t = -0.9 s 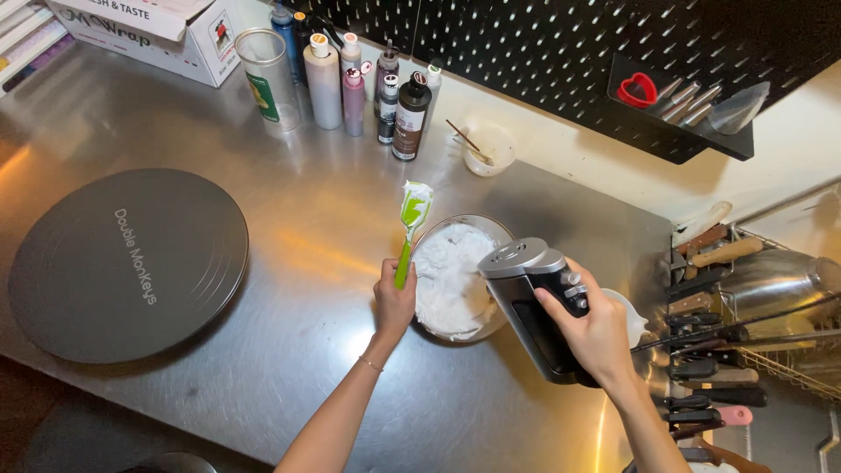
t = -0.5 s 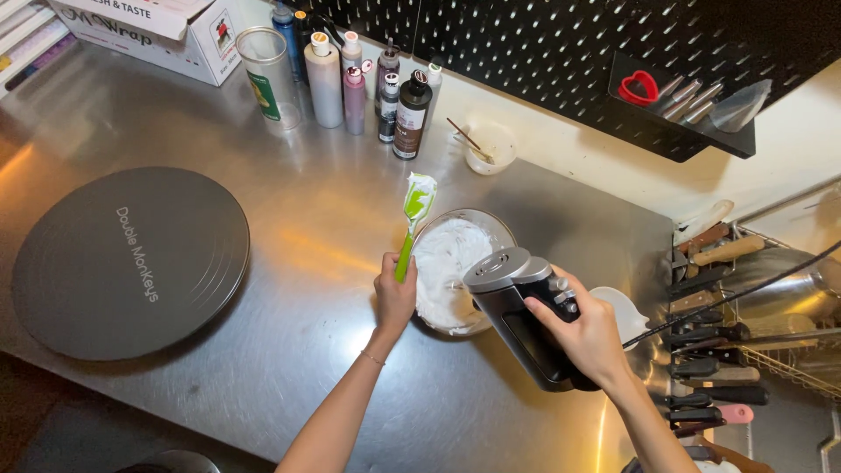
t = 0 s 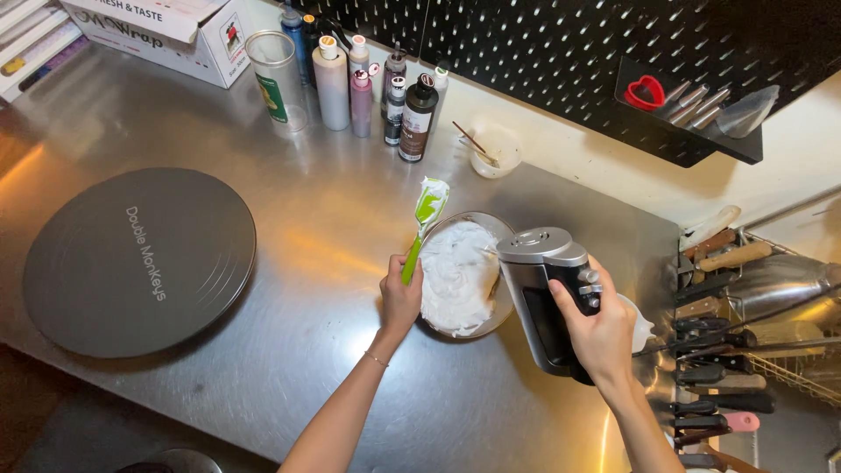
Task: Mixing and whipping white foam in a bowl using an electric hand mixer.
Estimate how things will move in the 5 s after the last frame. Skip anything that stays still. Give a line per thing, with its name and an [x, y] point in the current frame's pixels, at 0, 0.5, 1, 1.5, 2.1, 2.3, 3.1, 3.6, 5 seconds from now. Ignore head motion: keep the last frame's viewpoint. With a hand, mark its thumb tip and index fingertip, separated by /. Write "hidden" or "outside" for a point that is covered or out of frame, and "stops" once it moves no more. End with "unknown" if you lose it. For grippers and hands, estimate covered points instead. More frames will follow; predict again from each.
black and silver electric hand mixer: [548, 300] [522, 308] [525, 331] [521, 300] [524, 316] [536, 292] [533, 296] [561, 327] [604, 379]
green spatula: [422, 229] [423, 228] [414, 226] [424, 232] [417, 225] [422, 230] [424, 229] [438, 208] [459, 203]
mixing bowl of white foam: [468, 275] [474, 274] [468, 274] [471, 279] [470, 276] [471, 281] [474, 278] [484, 265] [493, 291]
left hand: [420, 262]/[411, 265] [424, 263]/[415, 265] [417, 261]/[407, 265] [423, 265]/[412, 268] [422, 262]/[412, 267] [422, 266]/[412, 269] [426, 265]/[417, 267] [433, 246]/[424, 251] [446, 252]/[436, 253]
right hand: [555, 286]/[581, 254] [534, 289]/[551, 259] [529, 309]/[545, 273] [538, 284]/[556, 253] [527, 295]/[547, 263] [545, 276]/[570, 245] [543, 273]/[565, 248] [575, 313]/[604, 282] [616, 386]/[661, 341]

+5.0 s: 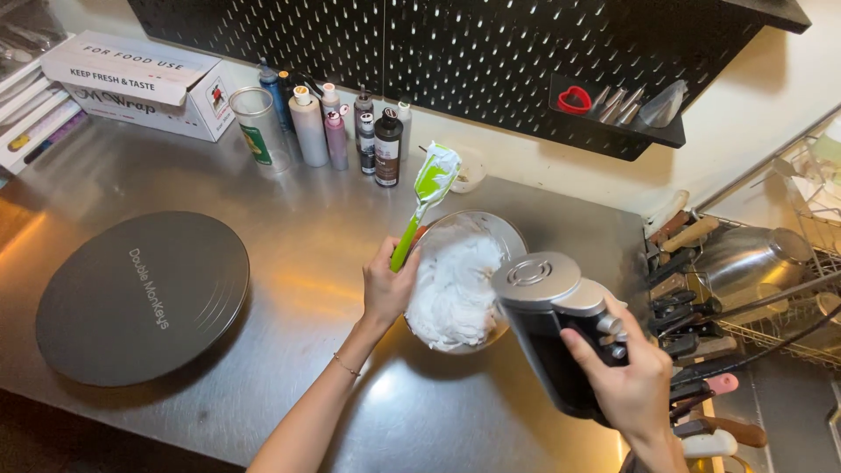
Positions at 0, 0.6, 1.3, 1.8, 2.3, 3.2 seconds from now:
black and silver electric hand mixer: [559, 331] [531, 354] [501, 315] [480, 307] [492, 320] [742, 371]
green spatula: [422, 205] [397, 245] [377, 264] [368, 271] [335, 279] [461, 347]
mixing bowl of white foam: [465, 281] [451, 314] [446, 318] stops
left hand: [416, 248]/[408, 251] [406, 288]/[402, 283] [389, 301]/[384, 301] [388, 302]/[381, 304] [342, 309]/[353, 306] [442, 352]/[429, 352]
right hand: [568, 334]/[599, 290] [534, 334]/[552, 301] [493, 278]/[509, 253] [489, 250]/[479, 264] [526, 256]/[504, 283] outside/[780, 312]

